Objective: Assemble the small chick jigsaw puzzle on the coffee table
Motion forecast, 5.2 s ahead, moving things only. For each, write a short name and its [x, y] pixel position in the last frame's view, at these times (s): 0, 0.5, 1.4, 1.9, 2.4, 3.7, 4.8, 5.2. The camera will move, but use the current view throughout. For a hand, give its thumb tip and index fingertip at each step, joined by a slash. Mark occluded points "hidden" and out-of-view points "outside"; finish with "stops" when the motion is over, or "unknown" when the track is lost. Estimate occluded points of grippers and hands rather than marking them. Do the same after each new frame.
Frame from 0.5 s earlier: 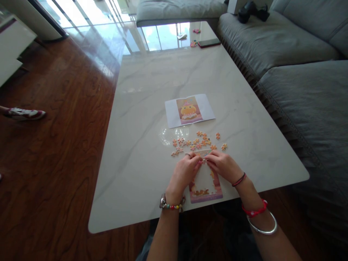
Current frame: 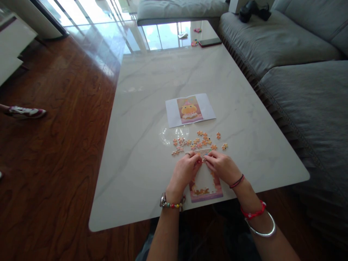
white and orange puzzle piece: hidden hidden hidden hidden hidden [204, 142] [214, 187] [211, 190]
left hand: [200, 162]/[202, 163] [202, 164]/[206, 162] [200, 161]/[203, 161] [183, 155]/[186, 151] [184, 157]/[186, 154] [172, 155]/[174, 153] [198, 169]/[199, 167] [205, 188]/[208, 183]
right hand: [207, 161]/[204, 162] [207, 161]/[205, 162] [215, 163]/[208, 159] [225, 149]/[224, 143] [226, 153]/[226, 150] [207, 146]/[204, 144] [215, 188]/[214, 191] [215, 188]/[214, 193]

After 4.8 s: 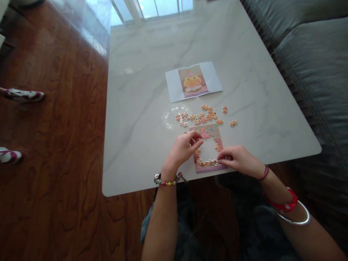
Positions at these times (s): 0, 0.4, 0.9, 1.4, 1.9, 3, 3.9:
left hand: [202, 142]/[202, 141] [209, 161]/[212, 156] [212, 164]/[213, 156] [213, 163]/[212, 156] [212, 162]/[211, 155] [164, 125]/[163, 126] [181, 127]/[181, 125]
right hand: [219, 161]/[218, 163] [219, 161]/[217, 165] [220, 159]/[218, 164] [222, 161]/[220, 163] [222, 162]/[220, 164] [229, 125]/[229, 121] [227, 116]/[223, 110]

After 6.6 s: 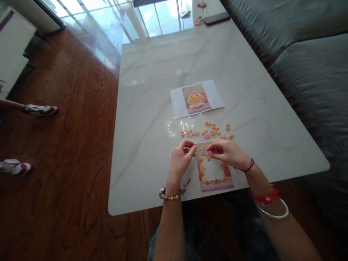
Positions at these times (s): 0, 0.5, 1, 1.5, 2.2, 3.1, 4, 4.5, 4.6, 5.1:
yellow puzzle piece with black eye: [231, 136] [231, 136] [231, 136] [231, 136] [231, 136] [231, 136] [229, 138] [216, 151] stops
left hand: [197, 148]/[196, 148] [200, 154]/[198, 153] [200, 154]/[198, 153] [200, 156]/[199, 153] [199, 157]/[198, 152] [195, 162]/[200, 154] [185, 145]/[186, 143] [198, 152]/[201, 149] [199, 154]/[203, 150] [212, 155]/[214, 152]
right hand: [209, 155]/[207, 154] [206, 155]/[203, 159] [205, 158]/[204, 159] [204, 159]/[202, 160] [210, 164]/[204, 158] [215, 156]/[211, 146] [233, 137]/[234, 139] [221, 153]/[217, 151] [219, 153]/[214, 153] [216, 156]/[212, 152]

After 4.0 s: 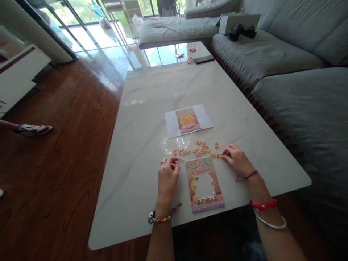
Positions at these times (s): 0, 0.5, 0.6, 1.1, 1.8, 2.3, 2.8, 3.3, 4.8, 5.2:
yellow puzzle piece with black eye: [219, 156] [207, 169] [205, 171] [205, 171] [208, 173] [204, 173] [222, 155] [221, 159] [197, 181] [196, 179]
left hand: [177, 164]/[179, 161] [190, 170]/[193, 167] [191, 172]/[195, 168] [202, 173]/[205, 170] [194, 168]/[197, 166] [191, 167]/[194, 166] [179, 163]/[181, 160] [177, 164]/[179, 160] [192, 180]/[192, 171] [189, 179]/[192, 169]
right hand: [223, 155]/[223, 157] [211, 171]/[208, 169] [210, 171]/[206, 171] [207, 174]/[203, 170] [209, 173]/[208, 174] [206, 173]/[202, 174] [224, 154]/[221, 154] [221, 159]/[221, 158] [200, 179]/[198, 182] [200, 184]/[199, 190]

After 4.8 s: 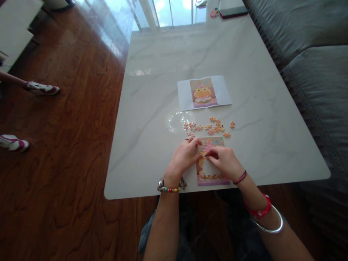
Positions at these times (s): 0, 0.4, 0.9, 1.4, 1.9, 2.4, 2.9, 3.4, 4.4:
yellow puzzle piece with black eye: [222, 126] [222, 126] [222, 126] [222, 126] [222, 126] [224, 126] [213, 148] [214, 148] hidden
left hand: [200, 156]/[202, 147] [198, 155]/[202, 145] [193, 136]/[191, 135] [206, 155]/[204, 148] [192, 135]/[189, 138] [190, 136]/[187, 139] [197, 141]/[197, 139] [199, 141]/[200, 139] [179, 138]/[180, 135]
right hand: [209, 156]/[206, 159] [209, 160]/[206, 166] [234, 133]/[233, 124] [233, 130]/[229, 128] [233, 130]/[231, 125] [225, 130]/[225, 129] [218, 150]/[214, 150] [220, 150]/[217, 151] [215, 133]/[214, 129]

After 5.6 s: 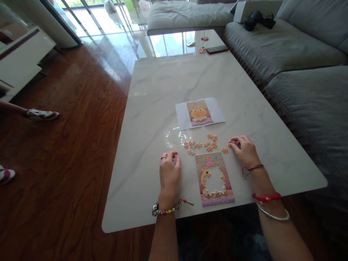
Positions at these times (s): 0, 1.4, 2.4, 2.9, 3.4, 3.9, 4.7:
yellow-orange puzzle piece: hidden [208, 137] [209, 146] [214, 144] [220, 155] [219, 166] [218, 164]
left hand: [177, 158]/[179, 155] [176, 152]/[178, 149] [177, 151]/[178, 149] [177, 151]/[179, 149] [182, 151]/[184, 150] [191, 154]/[192, 153] [193, 153]/[194, 153]
right hand: [231, 144]/[230, 142] [209, 143]/[206, 143] [210, 145]/[209, 147] [216, 145]/[214, 143] [223, 154]/[222, 152] [221, 165]/[219, 164] [220, 164]/[218, 163]

